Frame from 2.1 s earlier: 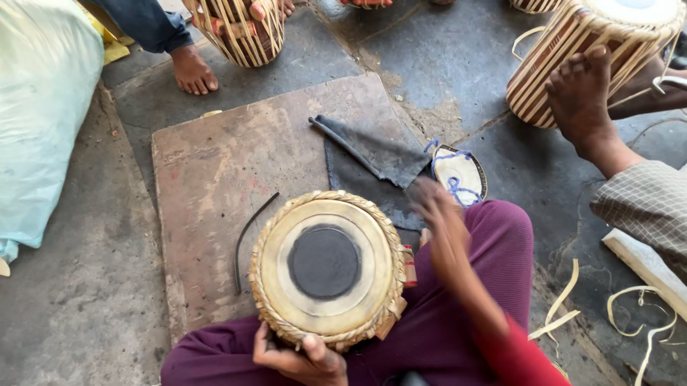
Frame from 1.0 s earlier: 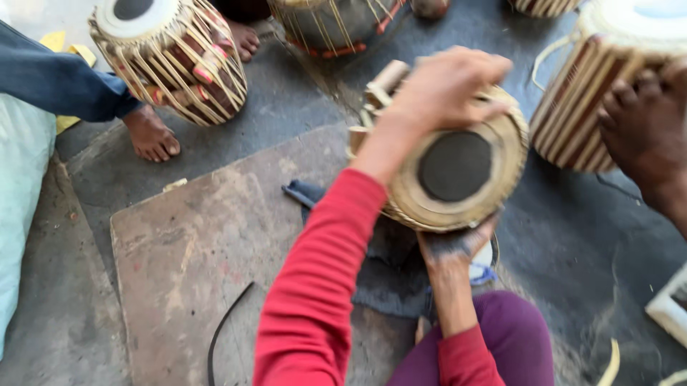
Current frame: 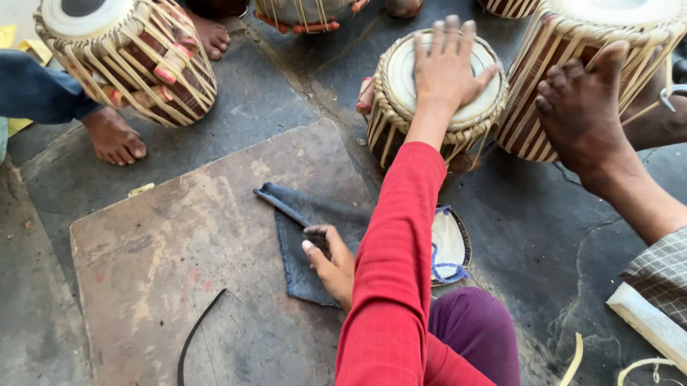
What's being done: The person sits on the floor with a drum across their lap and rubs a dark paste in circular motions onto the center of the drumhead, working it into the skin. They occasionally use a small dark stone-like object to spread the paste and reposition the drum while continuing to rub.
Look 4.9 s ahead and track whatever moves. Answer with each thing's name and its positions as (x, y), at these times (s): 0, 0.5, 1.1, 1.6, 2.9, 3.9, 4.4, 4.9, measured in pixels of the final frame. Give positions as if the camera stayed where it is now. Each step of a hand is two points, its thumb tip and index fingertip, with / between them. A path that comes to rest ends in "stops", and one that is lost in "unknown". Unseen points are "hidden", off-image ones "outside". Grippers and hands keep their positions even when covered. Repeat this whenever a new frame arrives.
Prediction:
small wooden tabla drum: (435, 105) (419, 100) (435, 70) (435, 70) (435, 70) hidden hidden hidden
large metal tabla drum: (311, 13) (311, 13) (311, 13) (308, 28) (263, 93) (221, 358) outside outside
left hand: (487, 72)/(462, 28) (452, 81)/(428, 45) (436, 114)/(431, 61) (344, 39)/(263, 31) (297, 92)/(206, 61) outside outside outside
right hand: (548, 107)/(565, 91) (423, 115)/(424, 105) (516, 145)/(477, 108) (488, 134)/(442, 116) (355, 155)/(303, 146) outside/(340, 358) (397, 313)/(409, 287) (387, 281)/(384, 246)

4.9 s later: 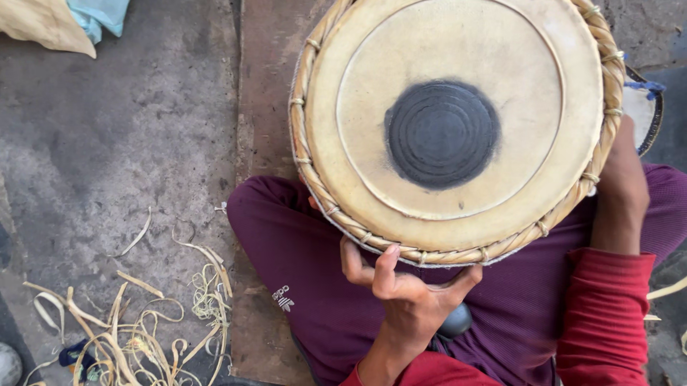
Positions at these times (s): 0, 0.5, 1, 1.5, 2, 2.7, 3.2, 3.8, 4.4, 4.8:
large metal tabla drum: (456, 120) (461, 126) (458, 118) (426, 115) (412, 120) (419, 124) (416, 124) (418, 125) (414, 127) (439, 122)
dark cloth holding black paste: hidden hidden hidden (586, 50) (544, 49) (536, 24) (536, 24) (536, 24) (545, 35) (575, 29)
left hand: (484, 263)/(391, 251) (487, 269)/(394, 254) (487, 261)/(398, 250) (462, 265)/(366, 254) (424, 271)/(323, 238) (416, 274)/(323, 244) (416, 273)/(321, 244) (417, 275)/(322, 246) (417, 275)/(321, 248) (418, 271)/(328, 244)
right hand: (579, 114)/(592, 79) (562, 97)/(581, 65) (569, 63)/(583, 45) (602, 64)/(623, 35) (555, 68)/(551, 29) (558, 56)/(552, 42) (573, 33)/(584, 19) (550, 45)/(550, 27) outside (622, 6)/outside

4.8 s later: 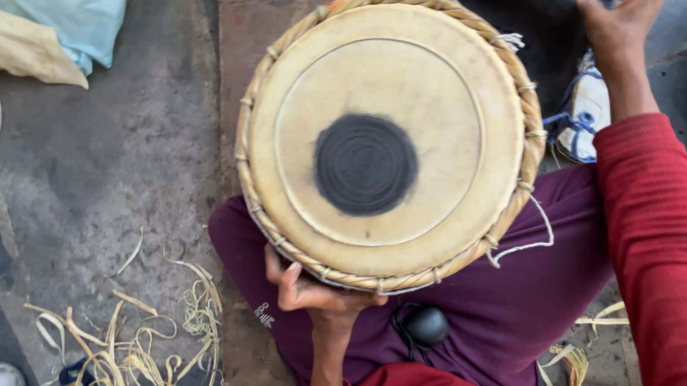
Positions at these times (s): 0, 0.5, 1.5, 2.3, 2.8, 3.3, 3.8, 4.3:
large metal tabla drum: (391, 145) (395, 146) (388, 158) (388, 154) (390, 155) (395, 153) (401, 152) (368, 162)
dark cloth holding black paste: (537, 43) hidden hidden hidden hidden hidden hidden (505, 45)
left hand: (382, 289)/(290, 267) (396, 295)/(302, 269) (318, 119)/(285, 76) (320, 119)/(289, 72) (324, 118)/(292, 73) (325, 120)/(293, 73) (318, 126)/(291, 76) (276, 146)/(259, 104)
right hand: (584, 17)/outside (549, 79)/(566, 56) (428, 209)/(410, 191) (461, 214)/(452, 221) (461, 218)/(460, 235) (430, 223)/(420, 215) (571, 171)/(589, 188) (555, 104)/(560, 57)

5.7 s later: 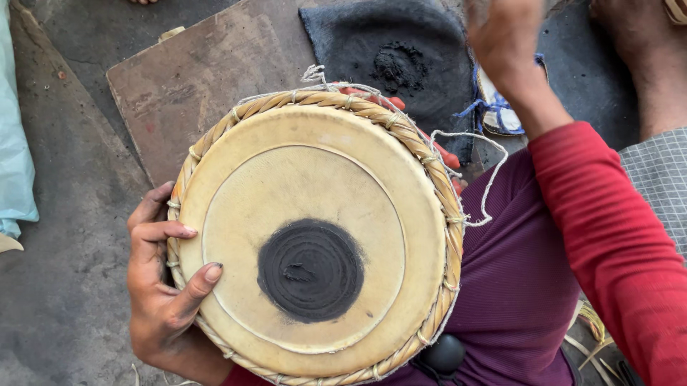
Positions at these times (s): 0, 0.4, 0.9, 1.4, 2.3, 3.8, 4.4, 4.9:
large metal tabla drum: (316, 236) (317, 235) (316, 234) (319, 235) (338, 224) (331, 227) stops
dark cloth holding black paste: (397, 62) (397, 62) (397, 62) (399, 62) hidden (192, 104) stops
left hand: (216, 268)/(187, 237) (216, 265)/(188, 230) (215, 262)/(189, 226) (217, 262)/(192, 229) (242, 226)/(197, 192) (254, 231)/(214, 209) stops
right hand: (448, 30)/(451, 11) (434, 73)/(409, 50) (446, 36)/(432, 19) (445, 11)/outside unknown

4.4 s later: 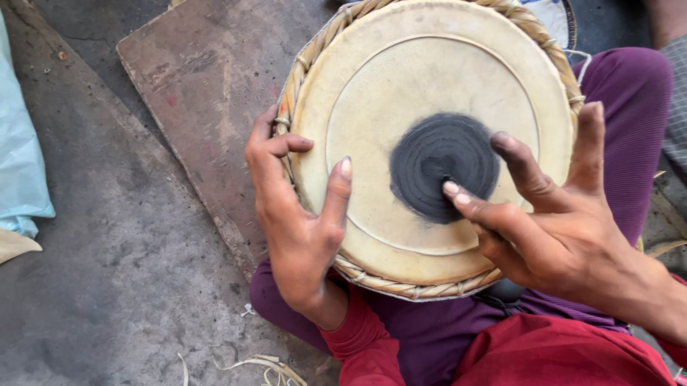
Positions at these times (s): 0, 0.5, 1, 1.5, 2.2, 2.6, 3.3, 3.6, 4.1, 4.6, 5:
large metal tabla drum: (429, 145) (429, 146) (430, 142) (431, 143) (413, 131) (415, 136) (421, 138) stops
left hand: (342, 164)/(301, 146) (339, 162)/(302, 150) (344, 163)/(308, 144) (340, 168)/(300, 148) (273, 160)/(232, 151) (294, 164)/(259, 155) (355, 166)/(316, 125) (358, 166)/(318, 128) (360, 166)/(321, 131) stops
right hand: (481, 206)/(454, 183) (481, 203)/(455, 184) (483, 196)/(459, 171) (492, 181)/(481, 156) (489, 127)/(468, 126) (499, 124)/(488, 84) (492, 152)/(457, 131) (497, 158)/(468, 134) (500, 152)/(465, 133) (497, 139)/(467, 117) (493, 160)/(466, 153)

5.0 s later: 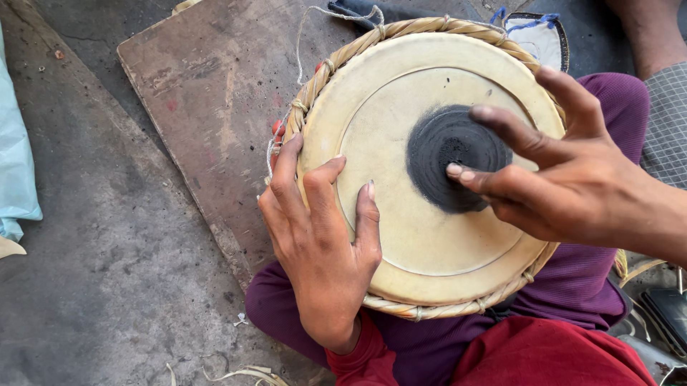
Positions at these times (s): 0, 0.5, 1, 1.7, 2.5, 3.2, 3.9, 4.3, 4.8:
large metal tabla drum: (429, 168) (430, 169) (429, 168) (429, 169) (430, 144) (433, 145) (432, 148) stops
left hand: (367, 190)/(335, 161) (365, 194)/(340, 172) (363, 194)/(340, 173) (358, 193)/(337, 176) (279, 209)/(257, 193) (350, 163)/(319, 138) (346, 161)/(323, 147) (341, 160)/(315, 146) (343, 166)/(298, 147)
right hand: (495, 191)/(470, 184) (501, 181)/(479, 173) (499, 173)/(473, 152) (485, 178)/(464, 160) (469, 144)/(445, 109) (472, 146)/(436, 129) (462, 152)/(426, 132) (469, 164)/(428, 150) (469, 141)/(444, 116)

